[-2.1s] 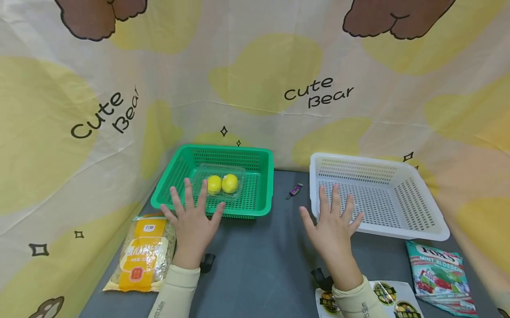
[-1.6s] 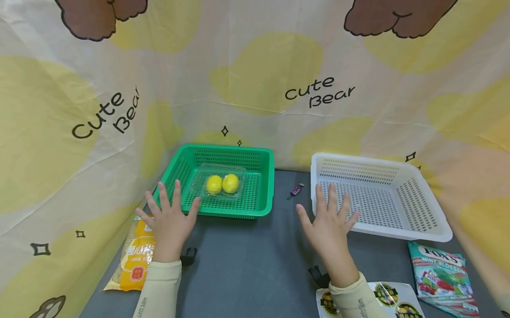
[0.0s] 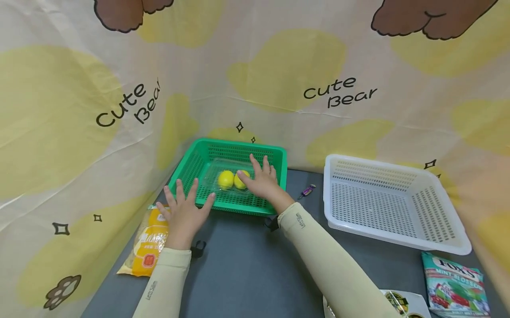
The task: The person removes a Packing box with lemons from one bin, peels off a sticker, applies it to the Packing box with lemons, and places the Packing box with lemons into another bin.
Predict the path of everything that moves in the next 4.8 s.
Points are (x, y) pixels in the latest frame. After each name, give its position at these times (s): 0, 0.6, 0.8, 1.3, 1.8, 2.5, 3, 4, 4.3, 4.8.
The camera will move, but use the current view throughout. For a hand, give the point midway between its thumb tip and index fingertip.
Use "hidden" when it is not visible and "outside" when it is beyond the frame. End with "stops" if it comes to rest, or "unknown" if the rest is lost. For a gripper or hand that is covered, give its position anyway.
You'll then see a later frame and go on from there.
clear plastic box with two lemons: (230, 178) (230, 178) (232, 177) (230, 177) (231, 175) (229, 175) (242, 165) (304, 248) (292, 259) (282, 259)
right hand: (241, 163) (240, 169) (239, 171) (239, 169) (240, 166) (239, 166) (259, 158) (327, 245) (311, 254) (300, 256)

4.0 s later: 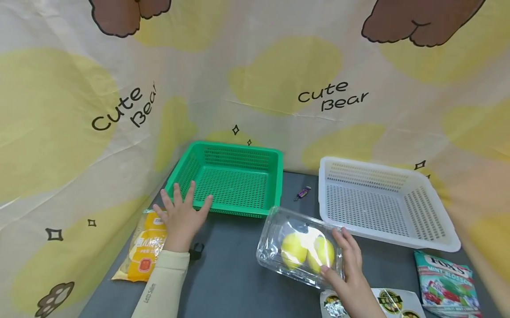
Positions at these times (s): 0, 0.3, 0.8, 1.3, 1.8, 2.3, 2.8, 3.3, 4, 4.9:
clear plastic box with two lemons: (301, 248) (289, 260) (279, 261) (271, 261) stops
left hand: (198, 189) (197, 191) (198, 189) (197, 190) (198, 189) (197, 189) (197, 189) (196, 189) (300, 243) outside
right hand: (323, 245) (308, 254) (297, 257) (289, 256) (289, 256) (308, 256) (366, 288) (365, 304) (362, 308) (364, 313)

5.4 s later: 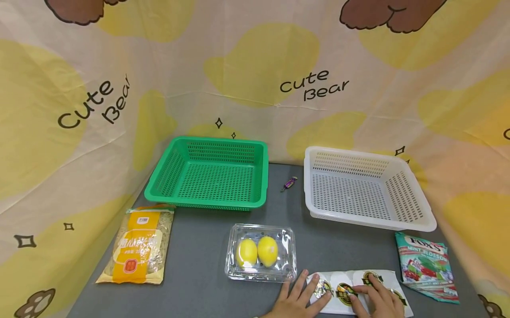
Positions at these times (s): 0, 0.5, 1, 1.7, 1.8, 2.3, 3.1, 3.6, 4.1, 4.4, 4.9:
round black and gold sticker: (346, 294) (346, 294) (347, 297) (354, 296) (355, 296) (356, 295) (328, 273) (285, 254) (269, 251) (265, 251) (264, 252)
left hand: (326, 313) (326, 313) (327, 313) (327, 314) (327, 314) (327, 314) (307, 282) (278, 258) (262, 249) stops
right hand: (351, 296) (351, 295) (356, 297) (362, 293) (364, 293) (367, 292) (336, 272) (291, 256) (275, 250) (272, 251) (266, 251)

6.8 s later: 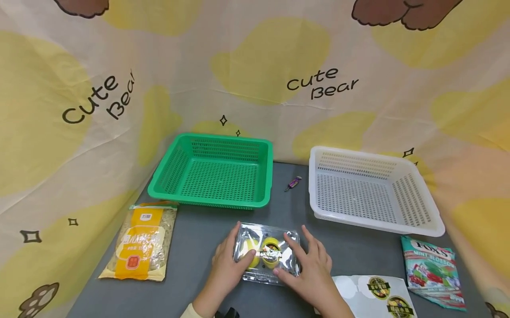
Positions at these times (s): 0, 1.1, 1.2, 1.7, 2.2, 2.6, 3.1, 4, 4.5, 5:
clear plastic box with two lemons: (266, 254) (267, 255) (267, 254) (267, 255) (267, 255) (267, 255) (270, 256) (340, 200) (363, 190) (357, 193)
round black and gold sticker: (270, 253) (271, 253) (271, 253) (271, 254) (271, 254) (271, 254) (276, 256) (348, 200) (371, 185) (364, 189)
left hand: (244, 237) (244, 237) (245, 237) (244, 237) (244, 237) (246, 237) (254, 240) (321, 182) (347, 169) (344, 173)
right hand: (275, 252) (382, 213) (402, 209) (423, 204) (423, 205) (419, 208) stops

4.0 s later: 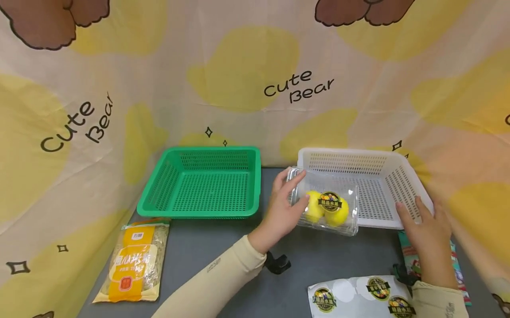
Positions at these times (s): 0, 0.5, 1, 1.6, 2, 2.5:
clear plastic box with two lemons: (323, 202) (349, 188) (345, 192) (344, 197) stops
round black and gold sticker: (330, 201) (357, 183) (353, 187) (348, 192) stops
left hand: (305, 184) (334, 168) (332, 173) (330, 178) (328, 165) (282, 166)

